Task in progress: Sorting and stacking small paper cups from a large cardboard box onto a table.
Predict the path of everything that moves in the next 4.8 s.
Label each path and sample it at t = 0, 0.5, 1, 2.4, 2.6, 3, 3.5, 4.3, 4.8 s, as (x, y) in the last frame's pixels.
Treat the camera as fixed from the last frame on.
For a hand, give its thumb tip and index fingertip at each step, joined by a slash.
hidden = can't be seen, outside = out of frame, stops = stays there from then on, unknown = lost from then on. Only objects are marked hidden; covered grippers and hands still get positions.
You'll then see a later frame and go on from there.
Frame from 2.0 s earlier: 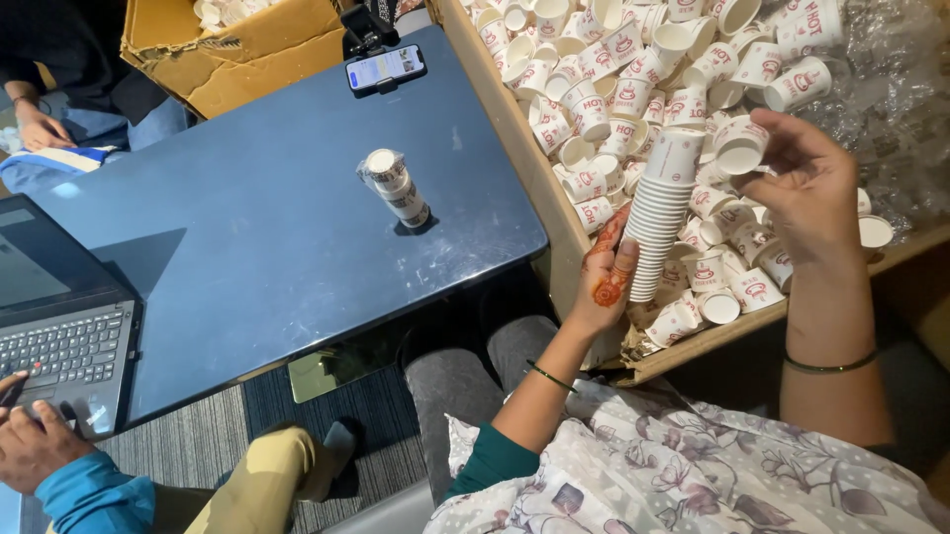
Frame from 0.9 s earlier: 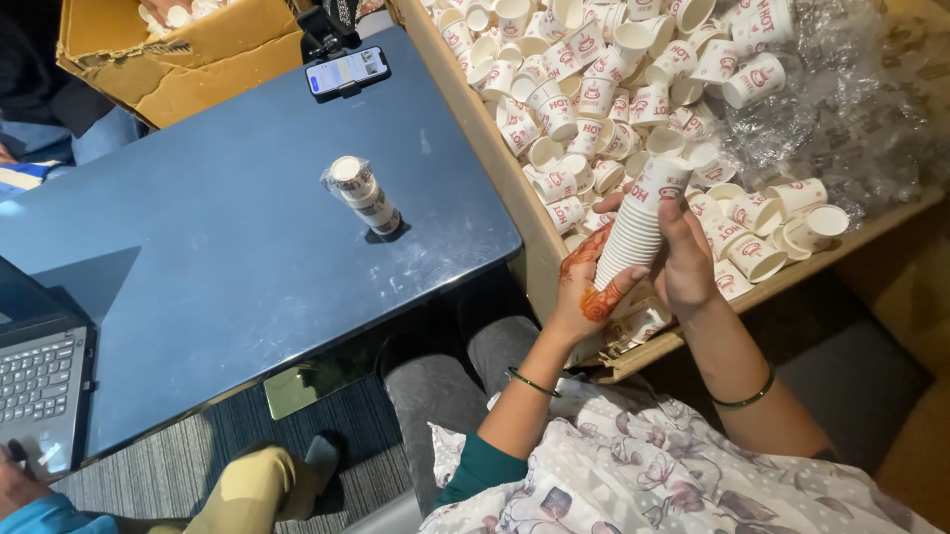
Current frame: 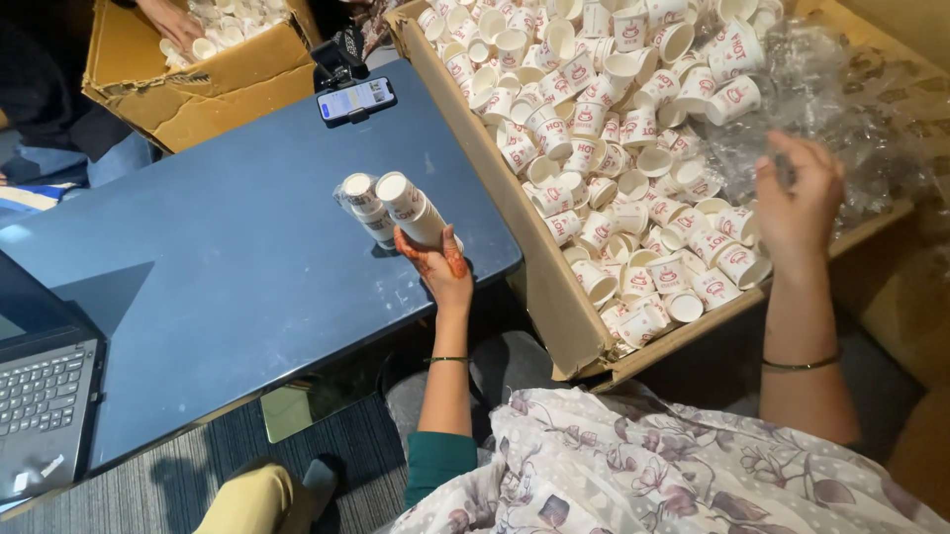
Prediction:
tall stack of paper cups: (416, 214) (425, 211) (426, 219) (426, 219) (426, 219) (419, 226) (485, 310) (533, 351) (511, 376)
clear printed plastic sleeve: (772, 141) (748, 117) (680, 333) (416, 159) (408, 174) (413, 217) (487, 315) (528, 351) (506, 379)
left hand: (452, 227)/(399, 222) (453, 222)/(415, 225) (486, 257)/(471, 244) (368, 211)/(375, 217) (386, 232)/(389, 243) (111, 429)/(90, 415) (143, 382)/(120, 381) (398, 297)/(414, 291) (464, 298)/(477, 295)
right hand: (768, 175)/(780, 147) (811, 149)/(837, 125) (660, 225)/(658, 230) (408, 188)/(410, 179) (432, 216)/(433, 218) (441, 237)/(447, 230) (450, 225)/(446, 238) (518, 223)/(506, 248) (512, 250)/(506, 266)

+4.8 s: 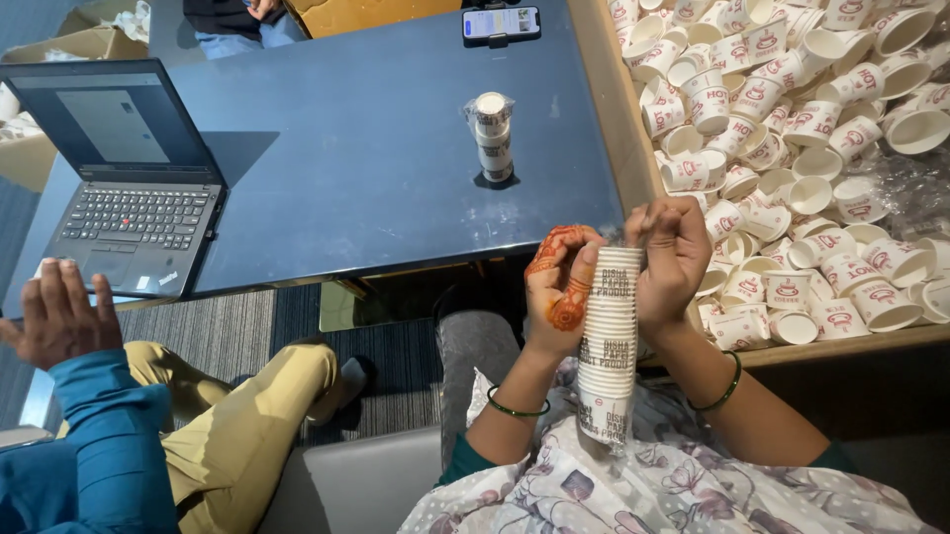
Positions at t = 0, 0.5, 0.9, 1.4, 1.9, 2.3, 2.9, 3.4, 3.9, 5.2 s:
tall stack of paper cups: (610, 341) (560, 363) (579, 353) (590, 372) (607, 385) (596, 381) (571, 293) (602, 263) (611, 272) (479, 164)
clear printed plastic sleeve: (610, 341) (559, 363) (579, 346) (590, 370) (605, 385) (593, 381) (569, 290) (601, 263) (611, 272) (478, 164)
left hand: (592, 247)/(603, 249) (567, 238)/(593, 260) (585, 244)/(615, 245) (553, 267)/(598, 269) (623, 294)/(612, 290) (584, 266)/(605, 273) (584, 316)/(567, 287) (576, 271)/(565, 262) (578, 279)/(576, 267) (505, 187)/(463, 177)
right hand: (665, 211)/(647, 227) (605, 231)/(614, 236) (614, 246)/(618, 243) (607, 251)/(597, 244) (636, 244)/(617, 248) (622, 254)/(605, 258) (589, 340)/(588, 270) (612, 299)/(635, 250) (620, 297)/(640, 257) (660, 280)/(661, 250)

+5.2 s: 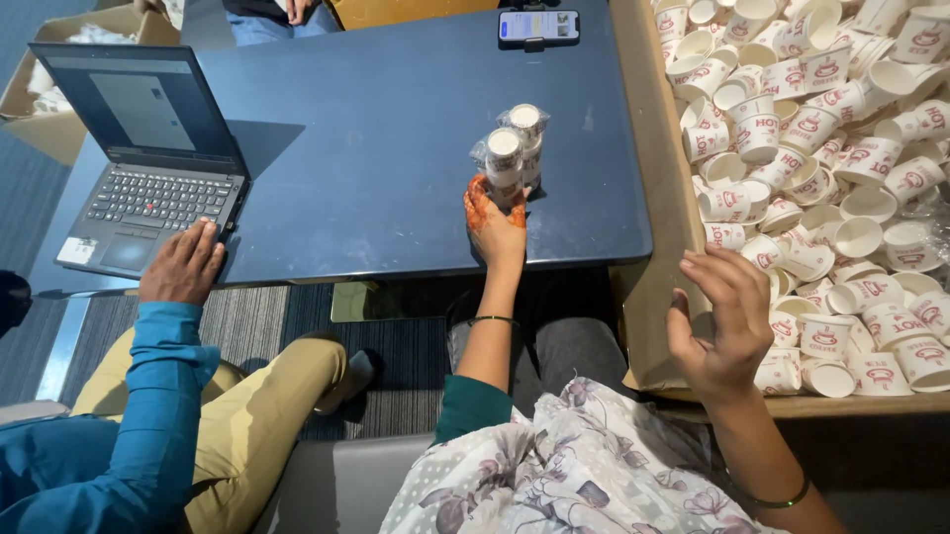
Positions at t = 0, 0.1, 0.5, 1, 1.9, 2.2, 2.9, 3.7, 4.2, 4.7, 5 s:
tall stack of paper cups: (503, 163) (506, 147) (527, 93) (552, 77) stops
clear printed plastic sleeve: (502, 163) (504, 147) (526, 93) (551, 77) stops
short stack of paper cups: hidden hidden hidden hidden (759, 219) (779, 236) (738, 243) (765, 248) (775, 250) (775, 247) (773, 241)
left hand: (528, 187)/(486, 175) (528, 174)/(487, 161) (542, 131)/(503, 110) (589, 138)/(515, 116) (775, 246)/(773, 203) (765, 218)/(783, 192) (706, 224)/(735, 215) (730, 222)/(759, 217) (750, 231)/(760, 227) (757, 240)/(746, 224) (743, 235)/(750, 221)
right hand: (683, 295)/(687, 266) (687, 298)/(692, 268) (758, 305)/(766, 271) (797, 249)/(800, 222) (863, 203)/(926, 151) (818, 229)/(842, 191) (778, 250)/(787, 211) (841, 226)/(875, 207) (826, 223)/(846, 223) (812, 240)/(827, 212) (832, 215)/(865, 187)

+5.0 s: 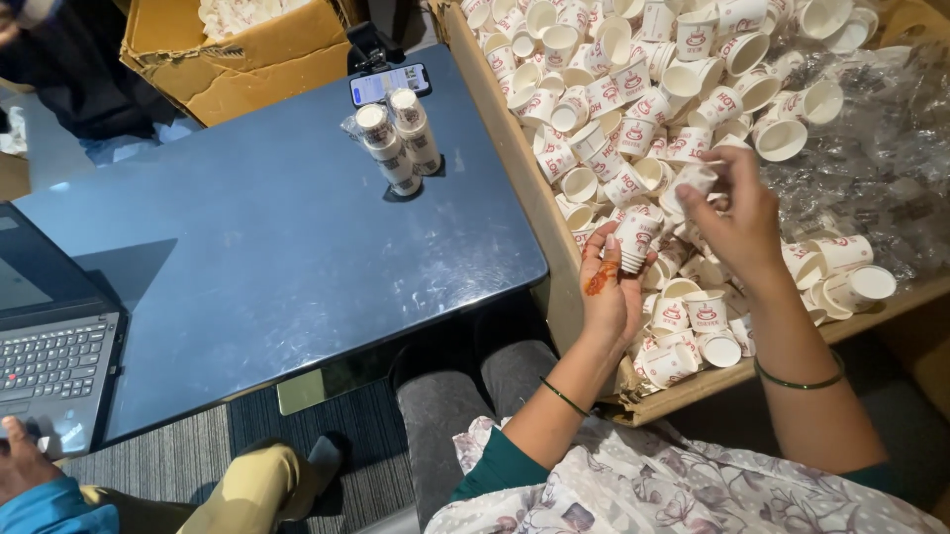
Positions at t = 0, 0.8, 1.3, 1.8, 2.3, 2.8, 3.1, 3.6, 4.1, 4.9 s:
short stack of paper cups: (635, 239) (634, 257) (630, 257) (645, 253) (625, 249) (615, 243) (623, 241) (626, 241) (623, 249) (632, 242)
white paper cup with red print: hidden hidden (664, 153) (691, 224) hidden hidden hidden hidden hidden hidden
white paper cup with red print: hidden hidden hidden hidden hidden hidden hidden (678, 163) (645, 196) hidden
right hand: (671, 206)/(687, 176) (637, 156)/(637, 125) (654, 180)/(673, 154) (685, 236)/(661, 208) (642, 220)/(643, 188) (661, 204)/(664, 202) (669, 181)/(659, 170) (657, 195)/(674, 138) (646, 216)/(620, 200) (692, 167)/(690, 153)

